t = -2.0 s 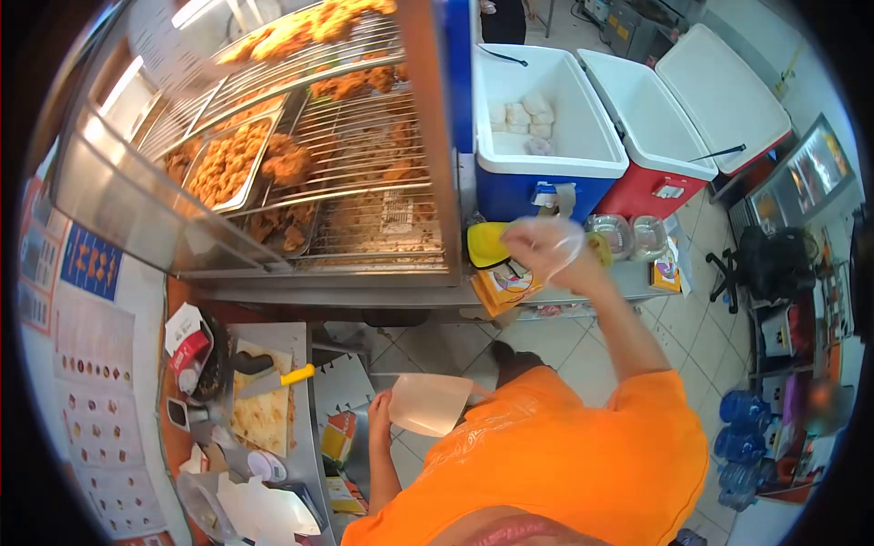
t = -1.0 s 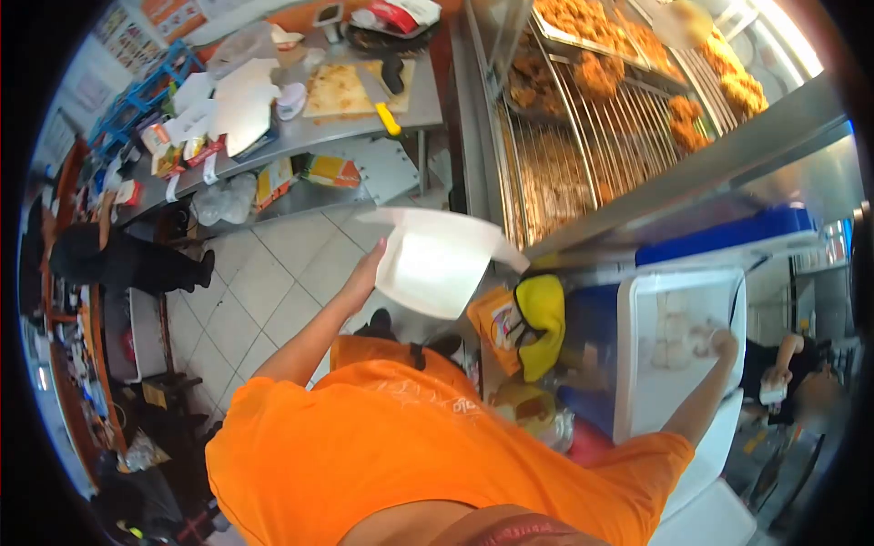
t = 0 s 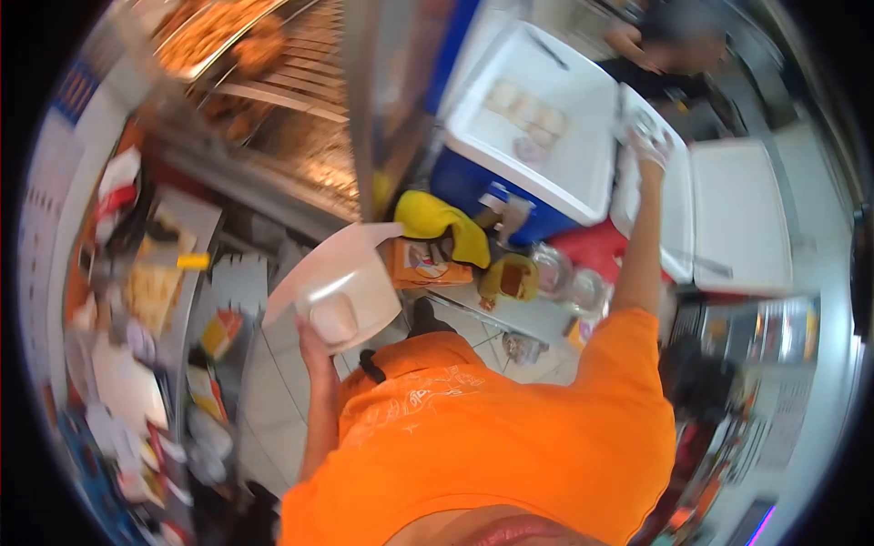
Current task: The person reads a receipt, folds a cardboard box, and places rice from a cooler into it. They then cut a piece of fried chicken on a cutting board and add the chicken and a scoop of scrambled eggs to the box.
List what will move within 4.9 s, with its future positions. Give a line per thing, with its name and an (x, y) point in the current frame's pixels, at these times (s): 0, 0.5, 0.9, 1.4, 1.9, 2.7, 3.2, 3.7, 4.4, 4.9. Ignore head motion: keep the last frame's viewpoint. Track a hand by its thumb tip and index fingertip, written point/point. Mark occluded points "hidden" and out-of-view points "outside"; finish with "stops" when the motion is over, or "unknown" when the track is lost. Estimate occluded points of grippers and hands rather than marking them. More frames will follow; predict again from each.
white cardboard meal box: (343, 291) (300, 307) (222, 451) (275, 539) outside (196, 480) (179, 365) (160, 338) (143, 364) (143, 364)
wrapped rice portion: (332, 319) (301, 338) (234, 464) (293, 538) outside (205, 483) (185, 381) (163, 354) hidden hidden
drink can: (647, 131) (430, 249) (142, 436) (181, 528) outside stops
left hand: (299, 319)/(313, 308) (265, 348)/(287, 332) (218, 492)/(228, 478) outside outside (193, 515)/(202, 501) (166, 397)/(182, 387) (168, 439)/(177, 436) (165, 499)/(170, 492) (173, 505)/(177, 501)
right hand: (637, 136)/(646, 124) (596, 118)/(613, 92) (174, 390)/(152, 357) (197, 519)/(185, 509) (177, 526)/(164, 518) (193, 441)/(199, 441) (170, 349)/(174, 334) (158, 316)/(162, 310) (159, 448)/(165, 445) (165, 446)/(171, 444)

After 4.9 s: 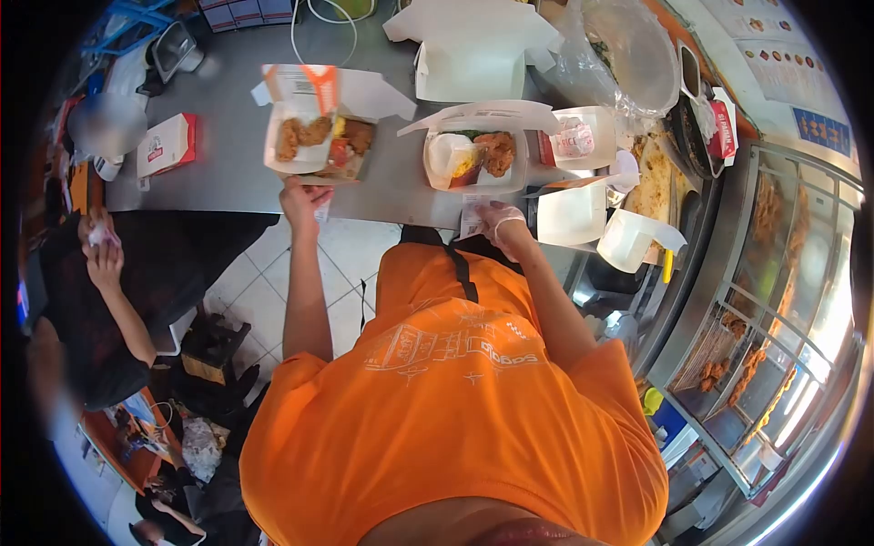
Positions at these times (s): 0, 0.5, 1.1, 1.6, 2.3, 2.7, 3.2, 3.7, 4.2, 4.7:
white cardboard meal box: (634, 239) (634, 239) (634, 239) (637, 242) (624, 234) (624, 233) (577, 211) (588, 206) stops
wrapped rice portion: hidden hidden hidden hidden (609, 230) (605, 228) (550, 207) hidden hidden hidden
filled meal box with orange carton: (320, 136) (210, 119) (208, 132) stops
red meal box with chicken, rice and egg: (475, 157) (477, 157) (404, 150) (308, 138) stops
paper receipt: (322, 205) (242, 173) (241, 187) stops
paper receipt: (472, 218) (472, 223) (402, 212) (383, 185) (354, 171) (344, 171) stops
white cardboard meal box with dark sides: (572, 213) (572, 213) (572, 213) (572, 213) (572, 213) (576, 203) (532, 190) stops
left hand: (291, 174)/(310, 183) (237, 185)/(251, 183) (349, 151)/(347, 161) (426, 225)/(422, 221) (412, 171)/(394, 149) (533, 218)/(519, 214) (458, 197)/(445, 198) (633, 344)/(631, 336) (637, 411)/(632, 405) (643, 392)/(638, 383)
right hand: (478, 205)/(475, 208) (481, 207)/(476, 214) (404, 210)/(410, 228) (638, 246)/(638, 244) (670, 274)/(667, 274) (639, 251)/(639, 243) (613, 232)/(608, 226) (638, 353)/(632, 346) (674, 463)/(672, 457) (677, 402)/(684, 400)

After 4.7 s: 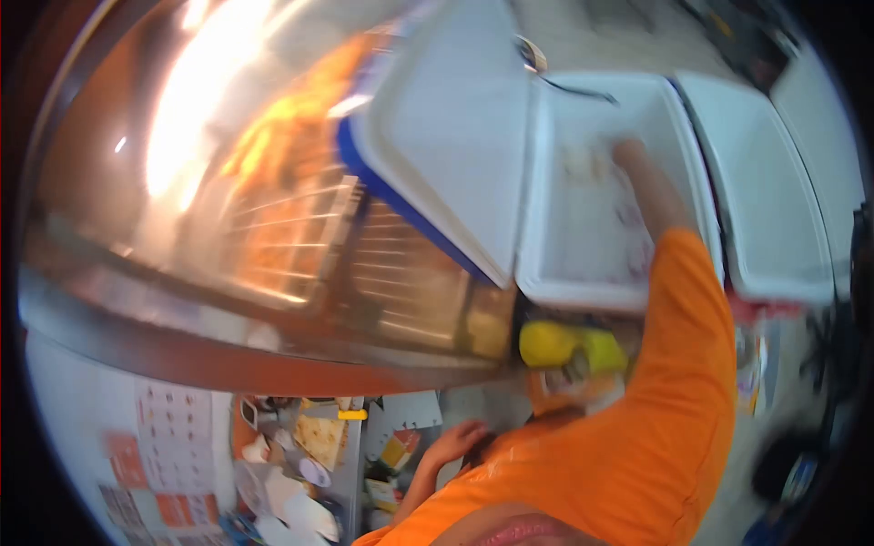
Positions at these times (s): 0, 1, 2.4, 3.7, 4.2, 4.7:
wrapped rice portion: (527, 377) (342, 497) hidden hidden outside outside
fried chicken fillet: hidden hidden hidden (166, 200) (283, 425) hidden
fried chicken fillet: hidden hidden hidden (187, 210) (302, 430) hidden
left hand: (485, 433)/(486, 427) (346, 481)/(376, 466) (290, 454)/(293, 456) (299, 457)/(303, 460) (306, 497)/(308, 497) outside/(318, 543)
right hand: (610, 169)/(603, 146) (376, 490)/(342, 467) (249, 164)/(246, 121) (175, 231)/(168, 208) (284, 437)/(279, 421) (311, 448)/(304, 441)

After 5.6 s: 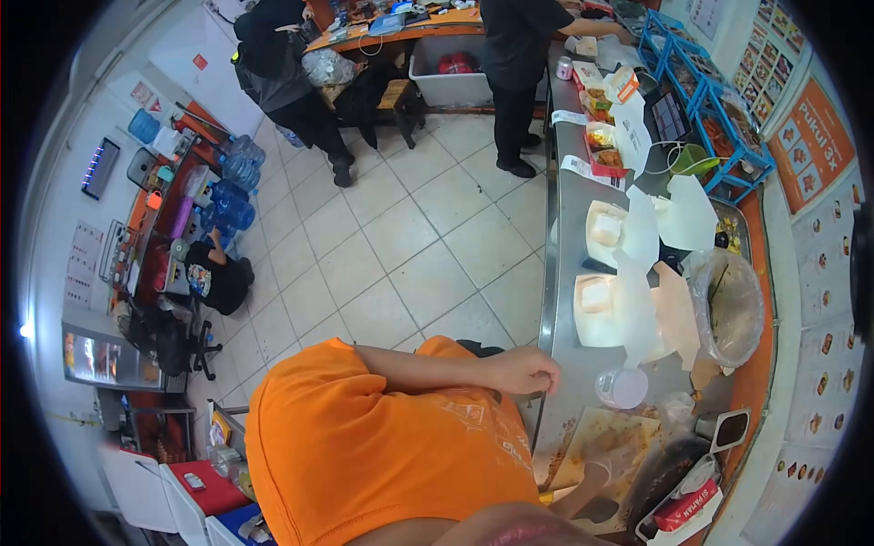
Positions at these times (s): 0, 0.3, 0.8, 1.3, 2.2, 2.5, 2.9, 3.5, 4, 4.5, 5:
fried chicken fillet: hidden hidden hidden (644, 446) (627, 470) stops
yellow-handled knife: (563, 490) (563, 490) (563, 490) (563, 490) (583, 489) (584, 490) (605, 469) (610, 467) (616, 462) (620, 465) (616, 454)
left hand: (545, 385)/(550, 390) (545, 384)/(550, 390) (554, 365)/(560, 371) (548, 355)/(554, 364) (578, 431)/(577, 437) (619, 459)/(636, 477) (620, 450)/(633, 467) (631, 437)/(643, 457) (630, 426)/(645, 453) (639, 427)/(654, 452) (623, 423)/(638, 443)
right hand: (597, 442)/(636, 438) (599, 444)/(630, 438) (635, 452)/(647, 447) (609, 463)/(648, 453) (550, 498)/(560, 499) (557, 501)/(578, 505) (559, 482)/(593, 484) (565, 480)/(599, 480) (568, 474)/(603, 472) (581, 478)/(614, 478) (568, 471)/(602, 468)

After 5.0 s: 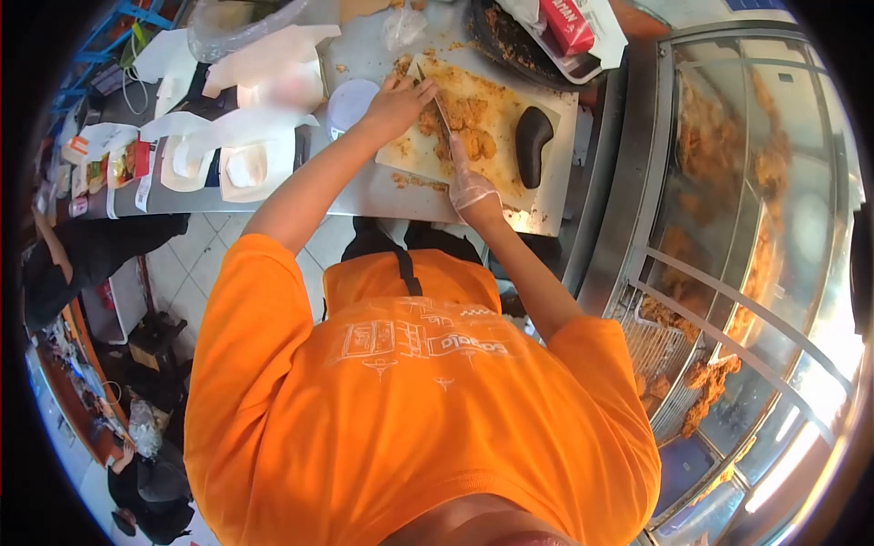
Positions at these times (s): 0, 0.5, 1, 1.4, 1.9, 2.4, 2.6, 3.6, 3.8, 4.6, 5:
white cardboard meal box with dark sides: (187, 156) (187, 156) (187, 156) (187, 156) (187, 156) (187, 156) (187, 156) (180, 158) (188, 151) (176, 170) (176, 170)
fried chicken fillet: (455, 115) (455, 115) (455, 115) (455, 115) (424, 105) (268, 156) (251, 179) (273, 165) stops
fried chicken fillet: (471, 145) (471, 145) (471, 145) (471, 145) (471, 145) (471, 145) (471, 145) (289, 143) (179, 174) (202, 173) (202, 173)
yellow-handled knife: (444, 120) (434, 120) (507, 142) (523, 187) stops
left hand: (402, 111)/(436, 87) (402, 108)/(423, 81) (406, 144)/(433, 120) (385, 247)/(406, 243) (337, 273)/(353, 257) (224, 219)/(237, 223) (224, 207)/(243, 207) (156, 179)/(149, 166) (164, 174)/(162, 155) (137, 196)/(140, 190) (144, 193)/(159, 197)
right hand: (461, 183)/(462, 139) (456, 176)/(450, 131) (504, 201)/(515, 166) (474, 159)/(496, 131) (411, 129)/(423, 94) (270, 170)/(259, 138) (261, 184)/(248, 152) (267, 157)/(275, 123) (170, 190)/(170, 164) (171, 165)/(170, 156) (316, 179)/(319, 161)

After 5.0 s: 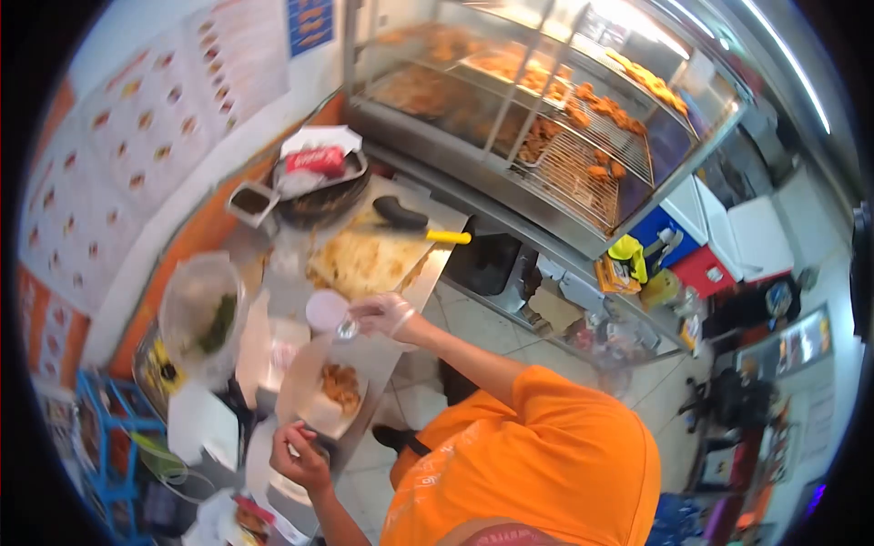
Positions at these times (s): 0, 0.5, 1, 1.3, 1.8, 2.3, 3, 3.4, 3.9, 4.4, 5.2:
paper receipt with black header: hidden (709, 86) (712, 104) (663, 121) (457, 203) (337, 426) (379, 378) (370, 368) hidden hidden hidden
small black scoop: hidden hidden hidden hidden hidden hidden hidden hidden (146, 412) (171, 379) (177, 353)
left hand: (292, 429)/(304, 428) (628, 148)/(638, 146) (716, 107)/(718, 78) (657, 124)/(664, 109) (459, 218)/(453, 177) (309, 459)/(298, 435) (346, 411)/(359, 403) (374, 491)/(372, 490) outside outside outside
right hand: (363, 318)/(353, 311) (588, 268)/(585, 257) (582, 289)/(577, 286) (563, 260)/(557, 256) (481, 227)/(470, 239) (357, 429)/(368, 429) (392, 376)/(392, 380) (361, 353)/(363, 352) (155, 394)/(153, 400) (170, 371)/(165, 367) (186, 359)/(182, 344)

